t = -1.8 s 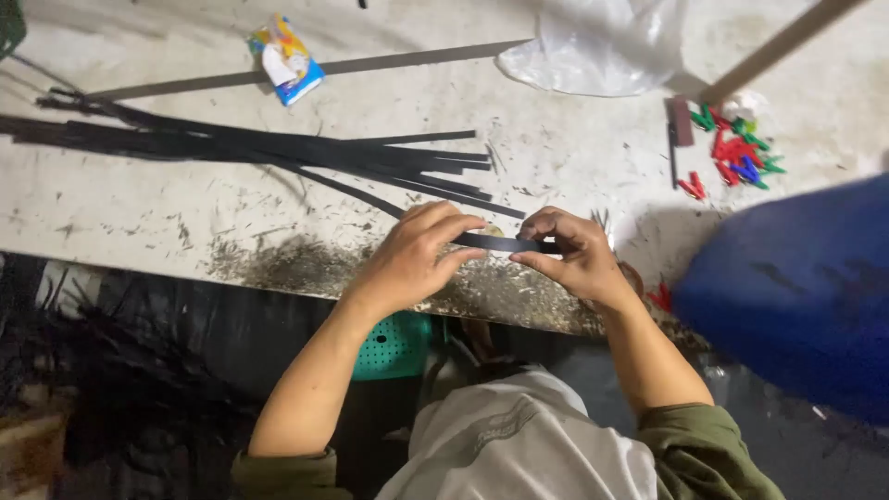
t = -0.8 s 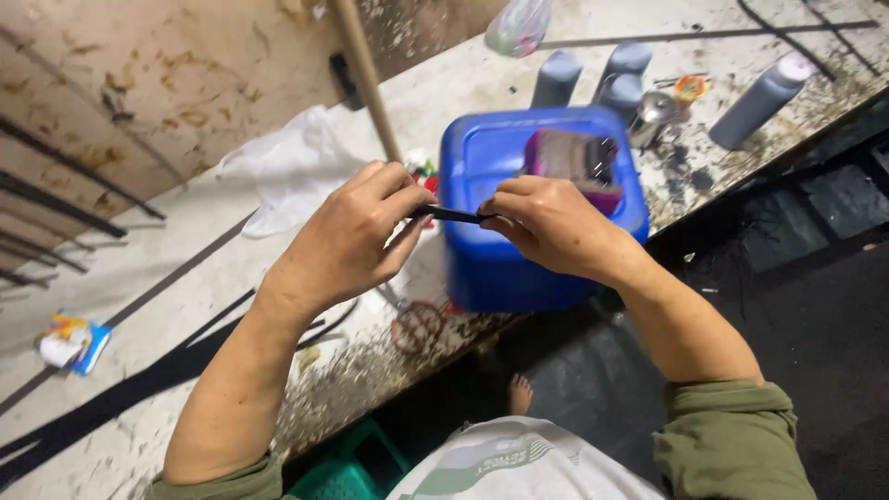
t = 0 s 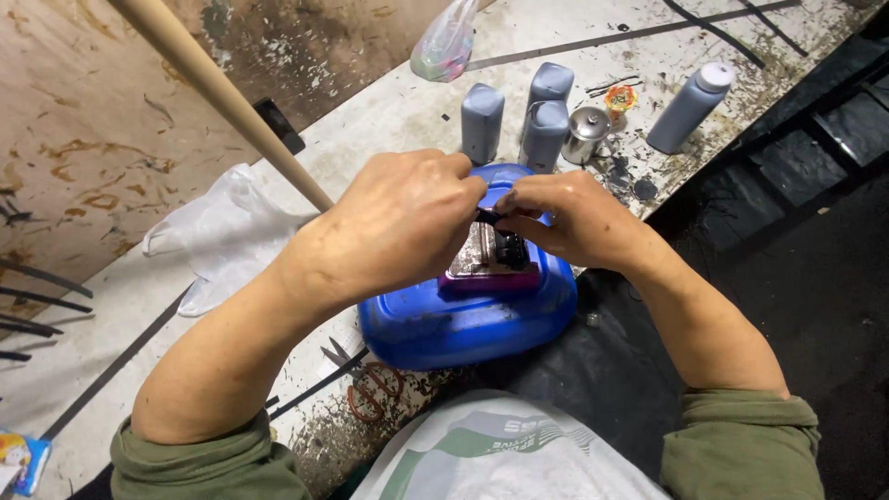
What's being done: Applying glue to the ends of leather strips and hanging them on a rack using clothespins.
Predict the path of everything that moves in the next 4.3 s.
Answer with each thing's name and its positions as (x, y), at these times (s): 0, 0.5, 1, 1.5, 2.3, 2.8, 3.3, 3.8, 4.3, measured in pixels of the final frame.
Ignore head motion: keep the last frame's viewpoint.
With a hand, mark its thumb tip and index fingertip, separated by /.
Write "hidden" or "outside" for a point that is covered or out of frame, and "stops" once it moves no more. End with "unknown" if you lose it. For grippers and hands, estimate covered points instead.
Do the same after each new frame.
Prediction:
long black leather strip: (317, 387) (320, 373) (322, 368) (328, 365) (341, 354) (345, 243) (348, 248) stops
left hand: (455, 209)/(463, 209) (467, 204)/(478, 210) (475, 211)/(482, 208) (479, 211)/(477, 210) (458, 234)/(466, 229) (489, 236)/(498, 234) stops
right hand: (498, 225)/(501, 219) (502, 224)/(498, 219) (506, 227)/(497, 218) (510, 229)/(504, 221) (526, 226)/(530, 230) (539, 231)/(546, 220) (541, 230)/(547, 227) (565, 229)/(571, 218) (539, 231)/(546, 232)

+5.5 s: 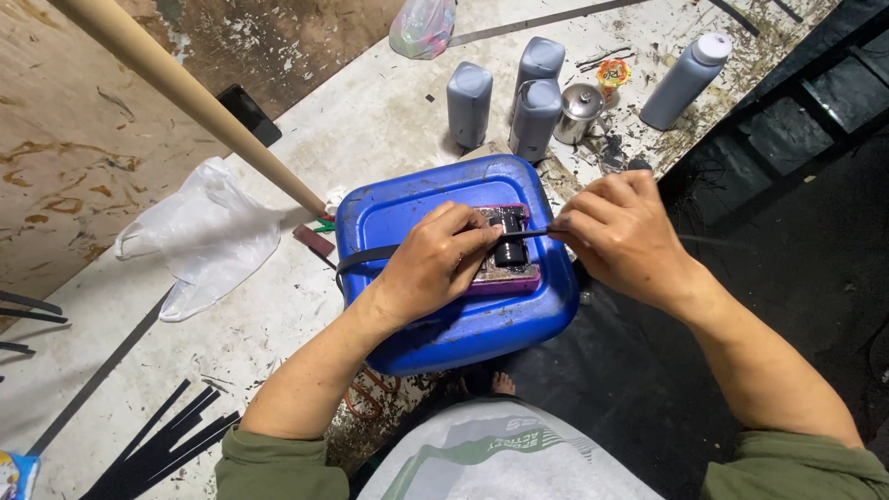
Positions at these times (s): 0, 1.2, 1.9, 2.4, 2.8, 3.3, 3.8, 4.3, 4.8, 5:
long black leather strip: (347, 260) (356, 256) (375, 247) (374, 247) (388, 245) (510, 239) (510, 241) (534, 237) (583, 238) (578, 233)
right hand: (553, 227)/(560, 227) (555, 234)/(562, 234) (596, 249)/(606, 239) (531, 233)/(540, 234) (586, 233)/(590, 234) (635, 240)/(646, 244) (527, 233)/(536, 233) (590, 234)/(596, 235) (653, 237)/(664, 238) (630, 259)/(640, 236)

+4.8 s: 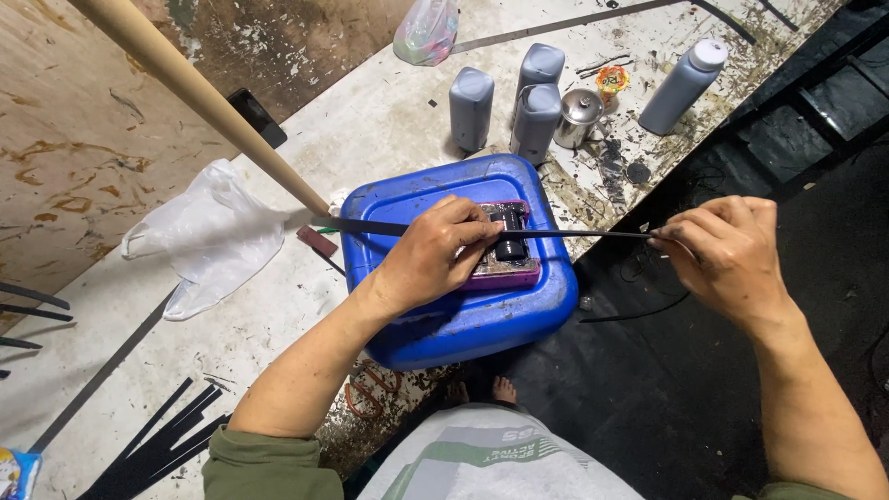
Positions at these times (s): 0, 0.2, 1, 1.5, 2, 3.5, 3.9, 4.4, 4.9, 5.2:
long black leather strip: (583, 233) (577, 227) (553, 232) (606, 232) (528, 225) (605, 238) (543, 237) (531, 233) (565, 230) (577, 230)
right hand: (652, 234)/(662, 234) (630, 254)/(639, 233) (569, 225)/(575, 228) (637, 226)/(651, 231) (540, 232)/(542, 222) (622, 236)/(639, 242) (532, 238)/(537, 226) (539, 227)/(550, 235) (585, 226)/(594, 231) (592, 222)/(603, 232)

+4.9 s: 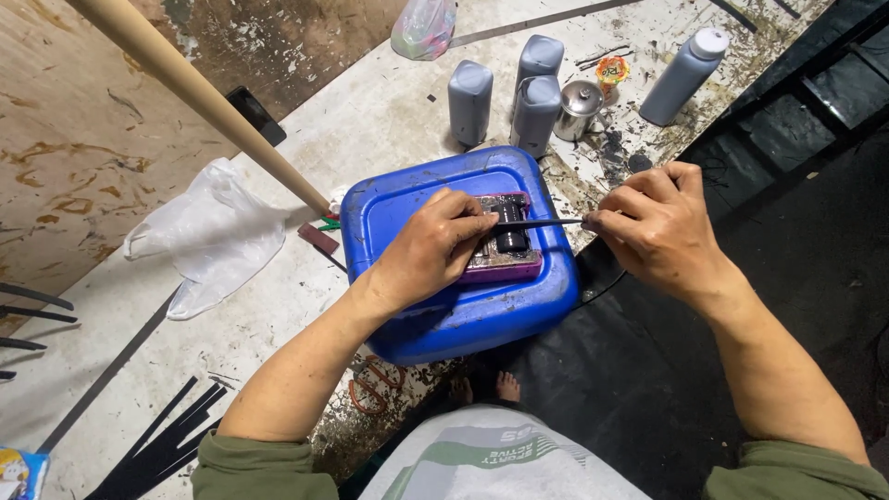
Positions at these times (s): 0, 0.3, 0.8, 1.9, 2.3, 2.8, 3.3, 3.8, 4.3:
long black leather strip: (569, 221) (582, 221) (615, 219) (639, 197) (641, 197) (679, 254) (614, 355) (584, 422) (503, 498)
left hand: (482, 231)/(497, 227) (500, 232)/(508, 225) (490, 217)/(496, 224) (537, 215)/(535, 222) (543, 215)/(527, 224) (548, 234)/(546, 237) (607, 362)/(601, 379) (560, 422)/(567, 425) outside
right hand: (590, 217)/(599, 221) (596, 213)/(608, 223) (629, 210)/(637, 217) (653, 176)/(669, 182) (659, 175)/(675, 182) (692, 256)/(714, 273) (638, 358)/(641, 375) (603, 441)/(609, 439) outside

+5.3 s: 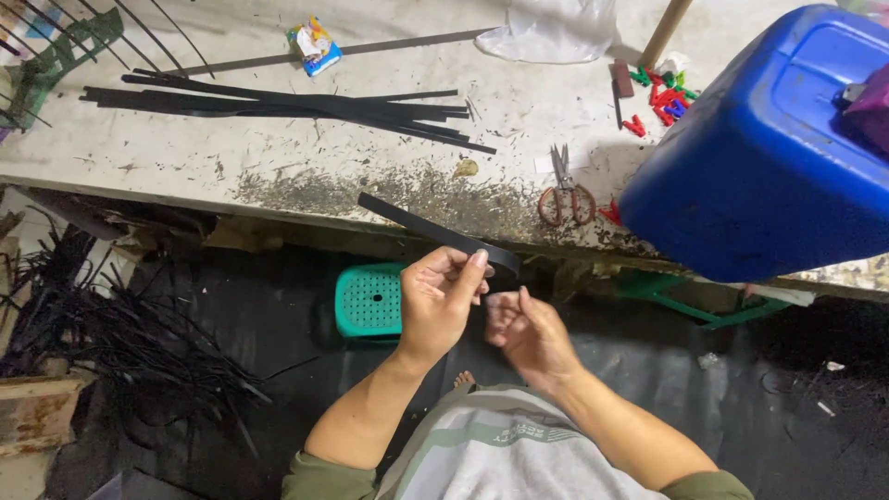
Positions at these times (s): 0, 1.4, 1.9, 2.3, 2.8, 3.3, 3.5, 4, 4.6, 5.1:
long black leather strip: (506, 261) (407, 307) (405, 309) (400, 317) (399, 315) (402, 316) (399, 314) (393, 308) (400, 299) (400, 294)
left hand: (483, 257)/(487, 270) (357, 328)/(359, 330) (355, 334)/(357, 338) (374, 340)/(374, 341) (361, 334)/(369, 340) (344, 339)/(342, 340) (375, 332)/(376, 336) (331, 337)/(325, 340) (317, 339)/(314, 337) (247, 351)/(254, 359)
right hand: (518, 288)/(491, 300) (460, 298)/(459, 304) (466, 293)/(464, 301) (438, 308)/(442, 308) (446, 303)/(448, 304) (460, 297)/(463, 300) (431, 305)/(435, 306) (458, 286)/(459, 291) (496, 264)/(499, 271) (537, 249)/(543, 254)

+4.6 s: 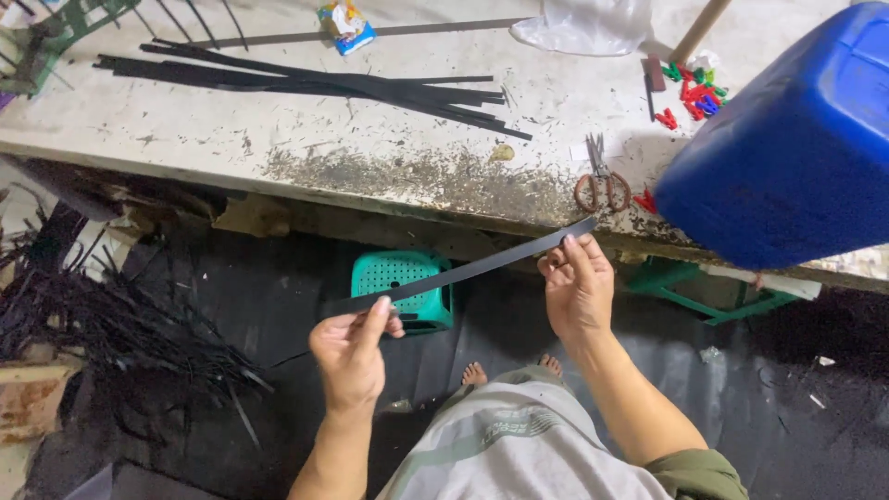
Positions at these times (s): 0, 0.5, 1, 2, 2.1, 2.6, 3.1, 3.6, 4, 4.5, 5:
long black leather strip: (472, 268) (471, 264) (430, 249) (339, 107) (329, 99) (277, 60) outside outside outside outside outside
left hand: (388, 306)/(385, 305) (317, 317)/(322, 326) (300, 296)/(303, 303) (286, 85)/(290, 105) (273, 68)/(277, 86) (208, 33)/(216, 48) outside outside outside outside outside
right hand: (568, 237)/(569, 244) (604, 224)/(611, 229) (556, 205)/(566, 215) (424, 55)/(438, 60) (413, 48)/(427, 53) outside/(378, 4) outside outside outside unknown

